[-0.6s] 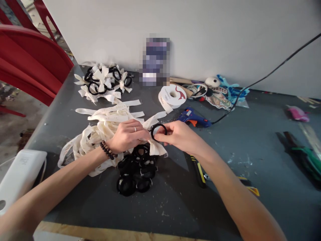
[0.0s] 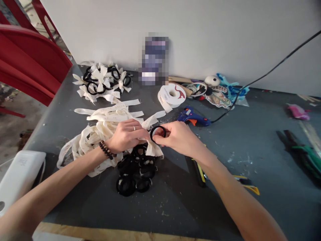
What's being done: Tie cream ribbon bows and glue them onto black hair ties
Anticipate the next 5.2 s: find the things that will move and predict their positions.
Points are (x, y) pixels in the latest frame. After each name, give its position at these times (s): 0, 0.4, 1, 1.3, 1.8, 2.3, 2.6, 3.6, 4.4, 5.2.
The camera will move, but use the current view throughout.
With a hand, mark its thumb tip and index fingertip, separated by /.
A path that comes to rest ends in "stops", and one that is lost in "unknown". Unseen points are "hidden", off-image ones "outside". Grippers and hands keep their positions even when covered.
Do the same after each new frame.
black hair tie with cream bow: (156, 140) (156, 139) (156, 139) (157, 139) (156, 139) (156, 139) (155, 139) (155, 131) (149, 126) (149, 123)
left hand: (149, 136)/(148, 139) (148, 135)/(148, 139) (147, 136)/(148, 139) (151, 139)/(149, 138) (151, 139)/(150, 140) (149, 138)/(150, 141) (147, 137)/(149, 141) (151, 138)/(151, 135) (144, 122)/(141, 122) (146, 124)/(142, 111)
right hand: (155, 137)/(161, 142) (155, 138)/(161, 141) (153, 140)/(158, 143) (152, 139)/(158, 141) (152, 139)/(159, 142) (150, 140)/(157, 142) (150, 140)/(154, 141) (152, 132)/(153, 128) (158, 120)/(151, 123) (160, 115)/(155, 118)

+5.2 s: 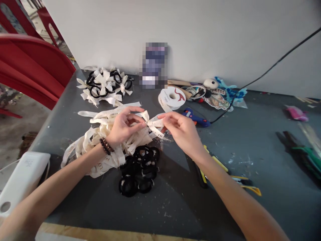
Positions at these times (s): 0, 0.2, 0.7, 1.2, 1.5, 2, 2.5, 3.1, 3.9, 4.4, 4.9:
black hair tie with cream bow: (151, 125) (151, 124) (154, 120) (154, 125) (152, 119) (118, 87) (80, 71) (94, 89) stops
left hand: (148, 125)/(144, 113) (148, 126)/(142, 111) (148, 130)/(144, 107) (147, 127)/(146, 124) (146, 125)/(142, 124) (114, 94)/(110, 91) (80, 80)/(74, 78) (87, 85)/(81, 74) (95, 121)/(93, 122) (99, 118)/(99, 124) (136, 138)/(137, 139)
right hand: (162, 117)/(157, 120) (167, 113)/(155, 122) (186, 106)/(154, 117) (184, 107)/(152, 122) (182, 109)/(156, 120) (160, 120)/(145, 135) (160, 121)/(145, 138) (156, 122)/(146, 137) (145, 136)/(140, 136) (146, 133)/(142, 135) (145, 142)/(147, 144)

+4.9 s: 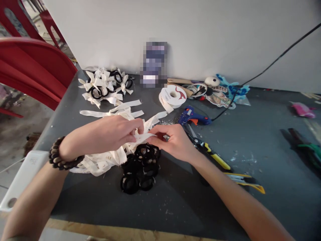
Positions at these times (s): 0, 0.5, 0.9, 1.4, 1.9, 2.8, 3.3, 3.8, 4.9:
cream ribbon strip: (143, 138) (140, 132) (151, 129) (150, 131) (149, 136) (143, 127) (137, 132) (136, 132) (149, 129)
left hand: (136, 135)/(138, 137) (120, 128)/(123, 129) (140, 129)/(145, 125) (141, 127)/(137, 135) (127, 131)/(130, 141) unknown
right hand: (146, 140)/(148, 142) (159, 136)/(162, 138) (148, 139)/(145, 126) (157, 131)/(156, 134) (158, 135)/(162, 143) (162, 134)/(166, 141) (157, 138)/(162, 146) (159, 135)/(162, 141) (159, 140)/(153, 134)

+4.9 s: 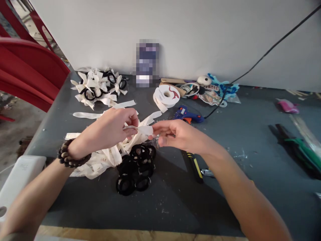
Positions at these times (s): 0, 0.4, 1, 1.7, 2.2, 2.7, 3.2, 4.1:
cream ribbon strip: (142, 130) (142, 133) (141, 135) (135, 135) (135, 129) (141, 134) (138, 136) (148, 146)
yellow and black snips: (194, 159) (194, 159) (194, 159) (194, 159) (194, 159) (195, 149) (204, 180) (159, 180)
left hand: (135, 130)/(133, 128) (147, 139)/(143, 133) (144, 140)/(133, 144) (141, 142)/(134, 142) (144, 132)/(137, 140) (147, 138)/(145, 141) (144, 138)/(140, 140) (158, 151)/(151, 152)
right hand: (152, 141)/(147, 134) (148, 140)/(152, 142) (150, 141)/(151, 145) (164, 127)/(166, 131) (178, 119)/(176, 120) (191, 155)/(203, 142) (216, 187)/(181, 167) (152, 189)/(147, 169)

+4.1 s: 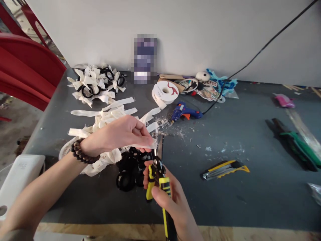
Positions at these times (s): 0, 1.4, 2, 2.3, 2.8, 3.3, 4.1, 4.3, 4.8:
cream ribbon strip: (147, 143) (145, 157) (142, 153) (133, 129) (132, 133) (140, 139) (139, 126) (148, 133) (151, 126)
yellow and black snips: (159, 175) (157, 182) (168, 178) (204, 176) (194, 152) (195, 155) stops
left hand: (157, 146)/(151, 149) (155, 157)/(151, 161) (150, 154)/(147, 157) (139, 130)/(138, 135) (136, 135)/(134, 143) (136, 142)/(134, 149) (144, 126)/(147, 119) (153, 131)/(155, 117) (136, 126)/(131, 129)
right hand: (152, 184)/(147, 166) (148, 190)/(142, 176) (162, 184)/(153, 175) (188, 179)/(198, 159) (188, 154)/(200, 146) (149, 137)/(147, 143) (182, 112)/(175, 109) (149, 133)/(147, 127) (166, 126)/(169, 129)

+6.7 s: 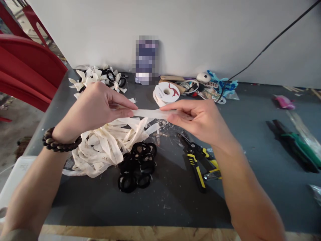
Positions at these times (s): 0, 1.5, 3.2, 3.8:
cream ribbon strip: (149, 114) (145, 133) (147, 124) (140, 131)
left hand: (134, 113)/(134, 109) (125, 128)/(128, 135) (126, 113)/(128, 119) (112, 123)/(110, 133)
right hand: (165, 116)/(161, 112) (159, 140)/(162, 143) (164, 131)/(165, 137) (163, 133)/(165, 140)

